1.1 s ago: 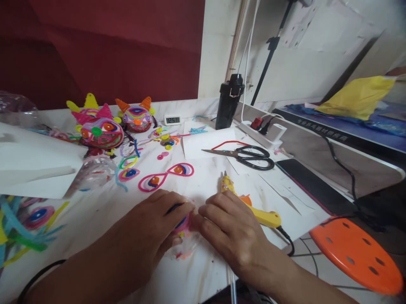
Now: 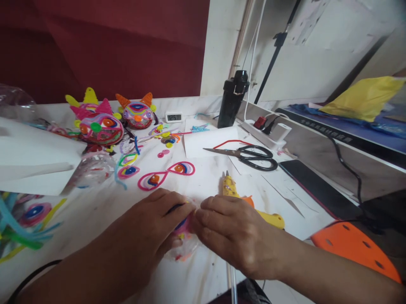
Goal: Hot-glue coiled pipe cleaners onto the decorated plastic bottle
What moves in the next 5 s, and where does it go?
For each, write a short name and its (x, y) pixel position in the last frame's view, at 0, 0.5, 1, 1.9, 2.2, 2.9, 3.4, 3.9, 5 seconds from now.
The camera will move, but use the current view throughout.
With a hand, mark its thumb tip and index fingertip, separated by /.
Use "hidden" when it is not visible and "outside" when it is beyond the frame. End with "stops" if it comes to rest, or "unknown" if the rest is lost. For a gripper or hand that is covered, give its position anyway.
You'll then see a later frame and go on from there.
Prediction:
decorated plastic bottle dome: (184, 234) (184, 233) (177, 229) (176, 227) (177, 225) (182, 226) (183, 228) (176, 227) (173, 225)
left hand: (173, 228)/(193, 226) (175, 228)/(192, 224) (183, 238)/(184, 190) (187, 247)/(183, 215) (183, 265)/(189, 191) (190, 232)/(191, 197) (185, 232)/(191, 200) (180, 238)/(185, 198) (172, 225)/(187, 210)
right hand: (195, 231)/(198, 241) (193, 220)/(194, 235) (189, 223)/(188, 237) (189, 222)/(184, 235) (188, 220)/(190, 236) (192, 216)/(195, 228) (192, 215)/(195, 230) (187, 212)/(185, 225) (189, 214)/(188, 232)

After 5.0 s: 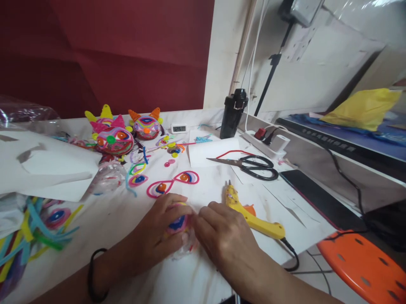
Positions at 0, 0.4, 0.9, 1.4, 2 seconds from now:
yellow hot glue gun: (247, 217) (247, 217) (247, 217) (241, 209) (237, 214)
left hand: (180, 230)/(193, 216) (182, 230)/(194, 216) (183, 230)/(194, 218) (183, 230)/(193, 213) (182, 231)/(188, 205)
right hand: (196, 220)/(195, 236) (200, 223)/(193, 231) (200, 229)/(193, 240) (243, 233)/(228, 225) (244, 222)/(236, 206)

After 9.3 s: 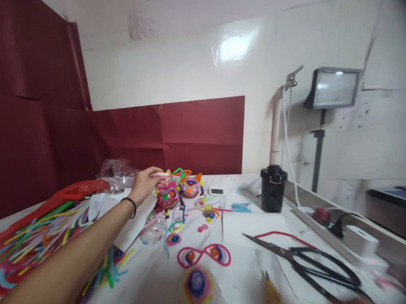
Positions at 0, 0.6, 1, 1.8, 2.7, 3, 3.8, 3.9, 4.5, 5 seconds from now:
orange pipe cleaner: (185, 176) (188, 222) (186, 228) (191, 222) (191, 212) (188, 227) (203, 228) (201, 236) (197, 238) (197, 243)
green pipe cleaner: (178, 172) (201, 227) (205, 234) (206, 229) (210, 216) (196, 228) stops
light pink pipe cleaner: (162, 175) (168, 202) (172, 222) hidden hidden hidden hidden hidden hidden hidden

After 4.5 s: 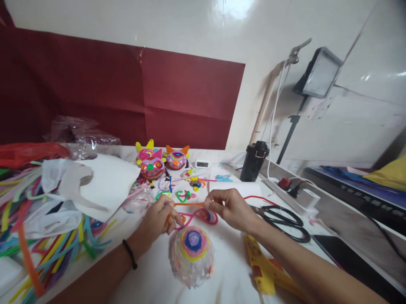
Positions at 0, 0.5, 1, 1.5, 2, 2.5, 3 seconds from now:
orange pipe cleaner: (190, 204) (191, 208) (183, 197) (270, 177) (346, 187) (279, 279) (256, 276)
left hand: (177, 203)/(172, 208) (178, 212)/(178, 220) (168, 194)/(165, 195) (196, 204)/(198, 202) (292, 206)/(289, 201) (304, 261)/(288, 285) (276, 286)/outside
right hand: (201, 203)/(207, 210) (209, 201)/(213, 212) (215, 198)/(220, 209) (309, 199)/(312, 213) outside (327, 270)/(317, 279) (280, 284)/(266, 292)

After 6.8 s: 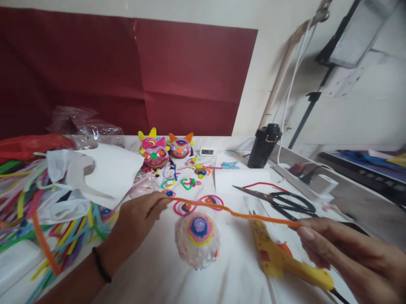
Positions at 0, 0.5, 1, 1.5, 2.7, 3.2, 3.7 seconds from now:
orange pipe cleaner: (230, 211) (231, 212) (230, 211) (225, 217) (202, 257) (220, 283) outside
left hand: (167, 197)/(170, 205) (167, 198)/(174, 195) (167, 198)/(172, 198) (169, 216)/(175, 222) (191, 253)/(190, 271) unknown

